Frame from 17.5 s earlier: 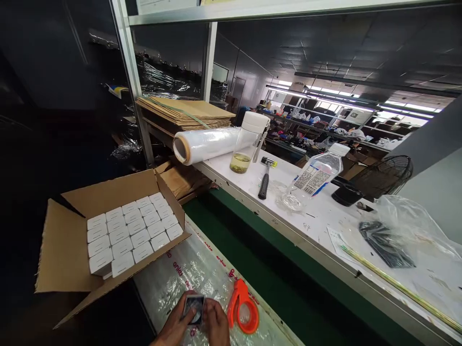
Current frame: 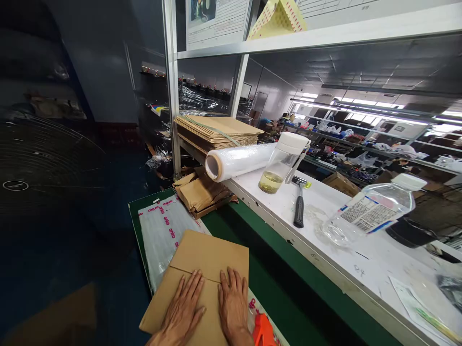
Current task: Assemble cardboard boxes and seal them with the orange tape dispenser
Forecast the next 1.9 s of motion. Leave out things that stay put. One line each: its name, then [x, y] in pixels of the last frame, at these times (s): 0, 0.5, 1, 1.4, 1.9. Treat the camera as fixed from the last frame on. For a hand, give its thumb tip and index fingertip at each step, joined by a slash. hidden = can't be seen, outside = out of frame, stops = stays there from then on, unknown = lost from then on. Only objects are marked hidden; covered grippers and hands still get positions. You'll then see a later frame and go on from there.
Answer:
right hand: [222, 284]/[222, 272] [223, 284]/[224, 271] [227, 285]/[227, 273] [238, 286]/[250, 281] [241, 289]/[250, 282]

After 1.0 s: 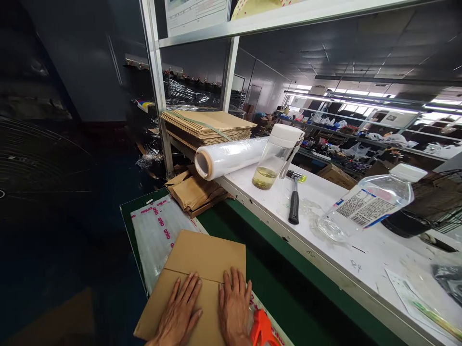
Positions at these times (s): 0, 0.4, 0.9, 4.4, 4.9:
orange tape dispenser: [263, 331] [263, 331] [263, 331] hidden [205, 289]
left hand: [196, 303]/[203, 280] [200, 301]/[204, 277] [199, 301]/[204, 277] [163, 274]/[163, 280] [176, 297]/[173, 268]
right hand: [224, 285]/[223, 273] [234, 286]/[247, 280] [238, 289]/[247, 280] unknown

